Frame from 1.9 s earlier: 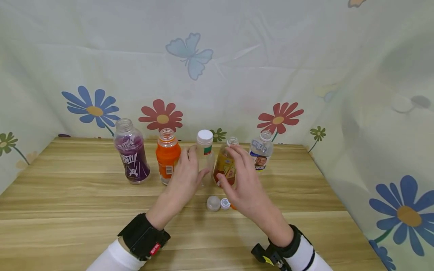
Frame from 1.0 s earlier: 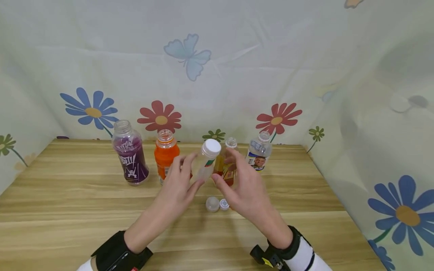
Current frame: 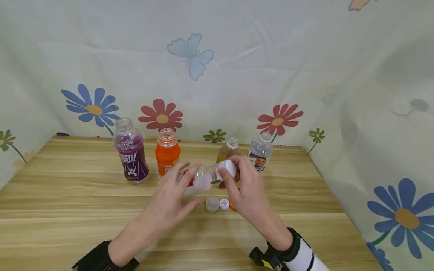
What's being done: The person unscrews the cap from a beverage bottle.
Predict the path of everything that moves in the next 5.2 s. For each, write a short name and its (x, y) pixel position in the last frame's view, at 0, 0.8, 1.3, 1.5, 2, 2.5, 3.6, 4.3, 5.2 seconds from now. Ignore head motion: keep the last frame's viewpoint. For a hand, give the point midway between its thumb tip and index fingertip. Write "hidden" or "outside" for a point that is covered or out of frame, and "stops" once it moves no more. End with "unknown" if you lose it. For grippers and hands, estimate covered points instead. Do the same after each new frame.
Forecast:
clear beverage bottle with red and green label: (200, 180) (198, 186) (195, 184) (195, 185) (194, 182) (193, 180) (191, 178) stops
white bottle cap: (229, 169) (225, 180) (222, 179) (221, 178) (223, 171) (221, 169) stops
left hand: (206, 182) (204, 186) (201, 184) (201, 184) (200, 181) (199, 180) (195, 178) stops
right hand: (226, 166) (233, 176) (231, 176) (230, 175) (223, 168) stops

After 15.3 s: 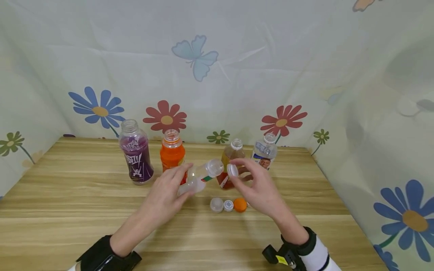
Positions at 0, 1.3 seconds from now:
clear beverage bottle with red and green label: (195, 178) (209, 162)
white bottle cap: (233, 172) (261, 199)
left hand: (198, 177) (207, 161)
right hand: (233, 170) (262, 198)

